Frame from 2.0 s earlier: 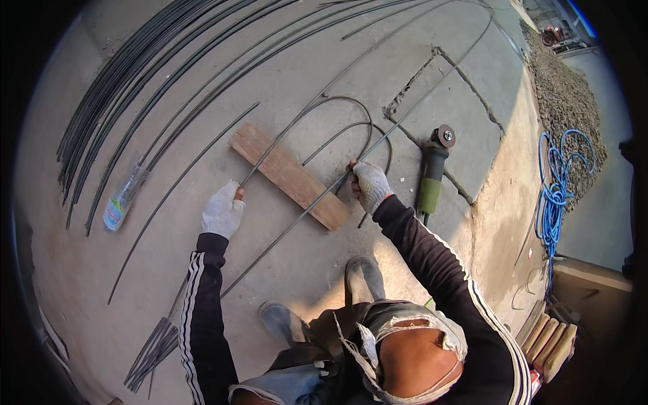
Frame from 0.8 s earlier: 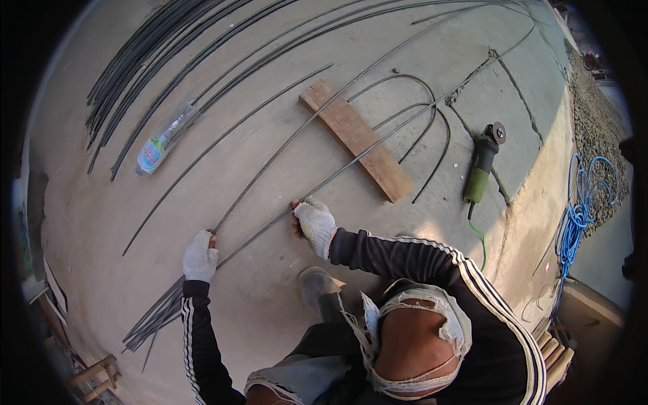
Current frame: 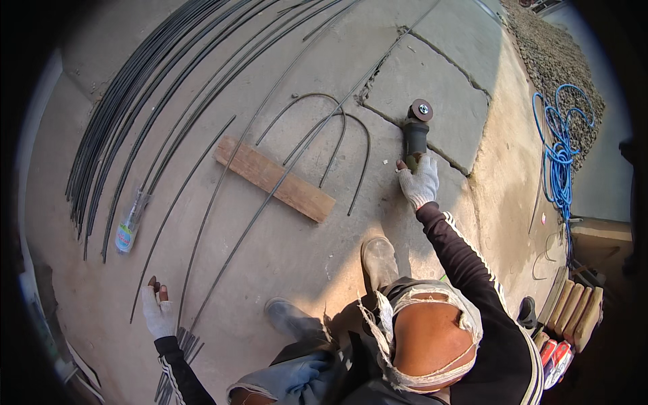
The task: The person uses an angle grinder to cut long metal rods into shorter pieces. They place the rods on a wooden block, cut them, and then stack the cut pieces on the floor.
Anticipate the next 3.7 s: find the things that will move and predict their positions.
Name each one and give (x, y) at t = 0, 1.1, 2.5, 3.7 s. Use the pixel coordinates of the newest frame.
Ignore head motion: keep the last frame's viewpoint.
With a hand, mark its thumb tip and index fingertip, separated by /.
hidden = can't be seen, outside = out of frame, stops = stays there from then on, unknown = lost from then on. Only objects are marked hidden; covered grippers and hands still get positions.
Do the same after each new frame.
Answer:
green and black angle grinder: (415, 142) (377, 161) (390, 139) (347, 150)
left hand: (160, 287)/(153, 277) (373, 145)/(367, 147) (393, 209)/(384, 179) (257, 213)/(252, 217)
right hand: (398, 163)/(415, 156) (377, 172)/(366, 170) (383, 149)/(383, 146) (351, 167)/(354, 152)

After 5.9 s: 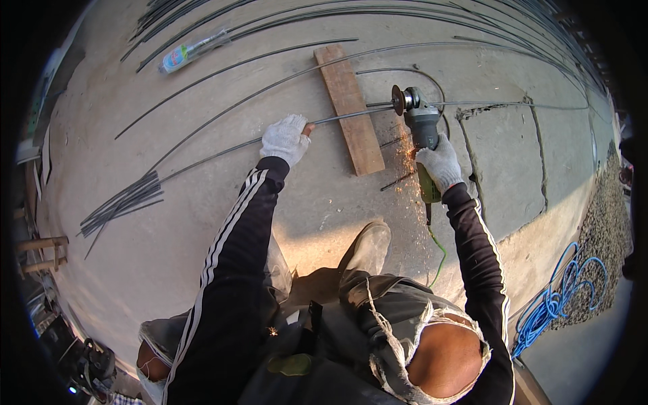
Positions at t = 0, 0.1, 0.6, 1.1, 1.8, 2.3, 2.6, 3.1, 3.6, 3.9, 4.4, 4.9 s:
green and black angle grinder: (425, 138) (426, 139) (426, 138) (427, 140) (428, 138) (429, 138) (428, 137) (427, 139) (428, 139) (428, 139) (440, 156) (446, 149)
long thin metal rod: (271, 135) (271, 136) (272, 135) (272, 136) (271, 137) (271, 137) (270, 137) (270, 137) (270, 137) (270, 137) (271, 137) (238, 156)
left hand: (312, 126)/(302, 126) (312, 126)/(301, 126) (313, 126)/(302, 126) (313, 126)/(303, 126) (313, 127)/(303, 126) (313, 127)/(303, 125) (313, 127)/(304, 125) (313, 127)/(303, 125) (314, 127)/(304, 125) (314, 127)/(303, 124) (313, 128)/(303, 127) (276, 149)/(266, 147)
right hand: (418, 153)/(426, 146) (420, 155)/(428, 147) (420, 154)/(429, 147) (422, 156)/(430, 148) (422, 155)/(430, 146) (424, 157)/(431, 149) (423, 153)/(430, 146) (422, 155)/(430, 148) (423, 155)/(430, 148) (421, 156)/(430, 149) (427, 167)/(437, 160) (432, 160)/(444, 155)

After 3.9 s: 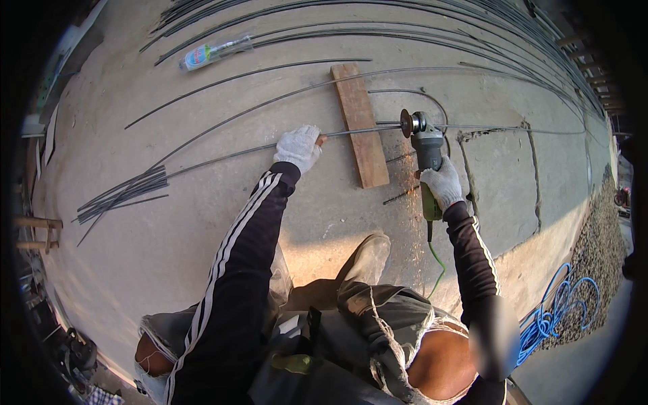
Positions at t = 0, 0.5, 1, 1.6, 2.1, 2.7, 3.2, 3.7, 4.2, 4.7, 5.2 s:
green and black angle grinder: (429, 158) (440, 174) (446, 168) (441, 157) (432, 141) (421, 128) stops
long thin metal rod: (282, 144) (283, 144) (248, 160) stops
long thin metal rod: (248, 111) (248, 111) (248, 111) (262, 119) (265, 131) stops
left hand: (323, 139)/(313, 136) (323, 140)/(313, 138) (285, 157)/(277, 153) (317, 103)/(302, 103) (316, 117)/(301, 116) stops
right hand: (423, 173)/(430, 167) (428, 184)/(436, 178) (433, 178)/(444, 173) (428, 168)/(439, 160) (422, 156)/(429, 146) (418, 142)/(422, 132) (413, 141)/(422, 134) (416, 141)/(423, 134) (417, 140)/(425, 133) stops

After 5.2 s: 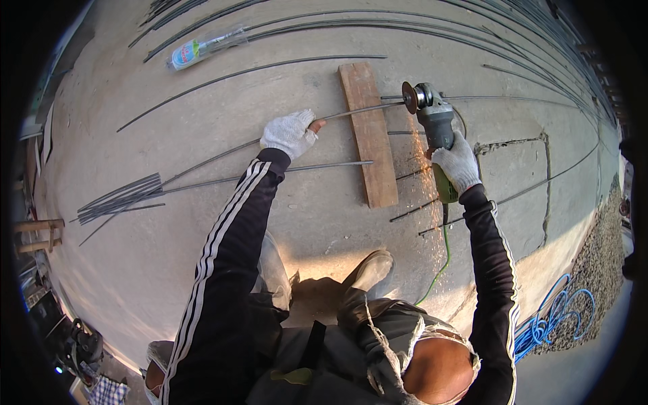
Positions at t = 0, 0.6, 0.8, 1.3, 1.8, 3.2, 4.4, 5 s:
green and black angle grinder: (439, 137) (440, 138) (441, 138) (439, 133) (441, 139) (440, 138) (491, 180) (486, 224)
long thin metal rod: (266, 137) (266, 137) (266, 137) (266, 137) (267, 136) (267, 137) (255, 133) (275, 115)
left hand: (323, 123)/(307, 124) (324, 123)/(307, 122) (323, 123)/(307, 124) (323, 123)/(306, 124) (324, 123)/(307, 123) (324, 122)/(308, 123) (294, 128)/(288, 117) (281, 121)/(276, 115)
right hand: (438, 154)/(443, 143) (435, 154)/(442, 143) (435, 155)/(443, 144) (438, 150)/(442, 139) (437, 154)/(443, 145) (435, 153)/(441, 144) (481, 188)/(486, 181) (476, 231)/(484, 221)

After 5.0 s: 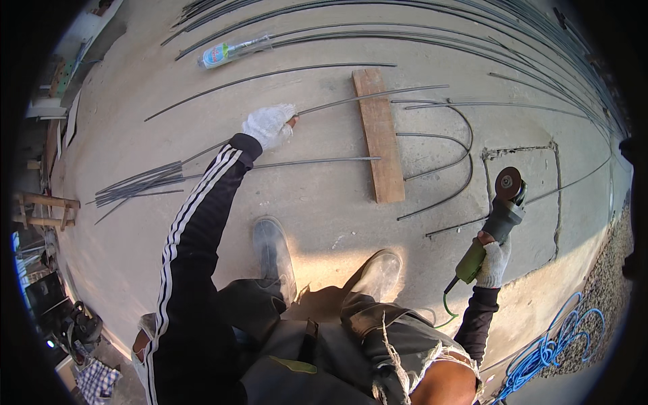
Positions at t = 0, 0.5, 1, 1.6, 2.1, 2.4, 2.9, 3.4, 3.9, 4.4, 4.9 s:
green and black angle grinder: (494, 228) (500, 228) (496, 230) (494, 230) (487, 234) (492, 238) (484, 242) (476, 219) (449, 166) (438, 157) (438, 158)
long thin metal rod: (294, 115) (304, 130) (286, 130) (296, 139) (288, 137) (293, 125) (318, 124) (314, 134) (313, 143) (306, 143) (306, 144)
left hand: (299, 119)/(295, 114) (417, 116)/(413, 109) (155, 77)/(158, 76) (180, 177)/(183, 172) (196, 168)/(202, 157) (232, 146)/(237, 132) (296, 125)/(295, 120) (339, 125)/(333, 121) (353, 127)/(350, 123) stops
right hand: (484, 234)/(493, 226) (489, 236)/(492, 230) (485, 237)/(491, 229) (482, 240)/(481, 239) (477, 240)/(479, 239) (480, 243)/(482, 243) (470, 247)/(482, 242) (462, 226)/(474, 217) (436, 179)/(446, 171) (431, 172)/(438, 160) (426, 170)/(438, 165)

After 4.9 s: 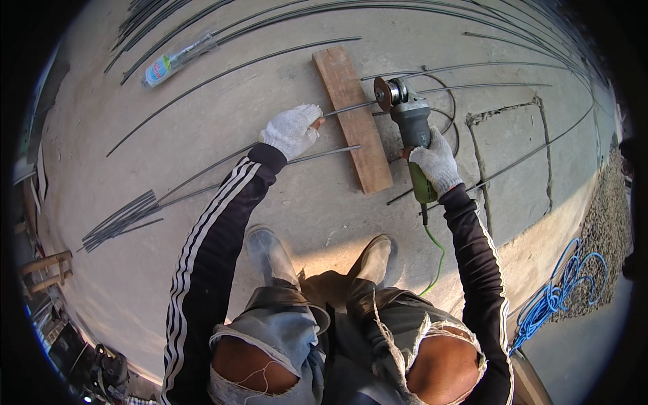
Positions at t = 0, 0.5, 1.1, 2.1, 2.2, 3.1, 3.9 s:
right hand: (404, 152)/(416, 142) (411, 154)/(422, 143) (416, 154)/(426, 142) stops

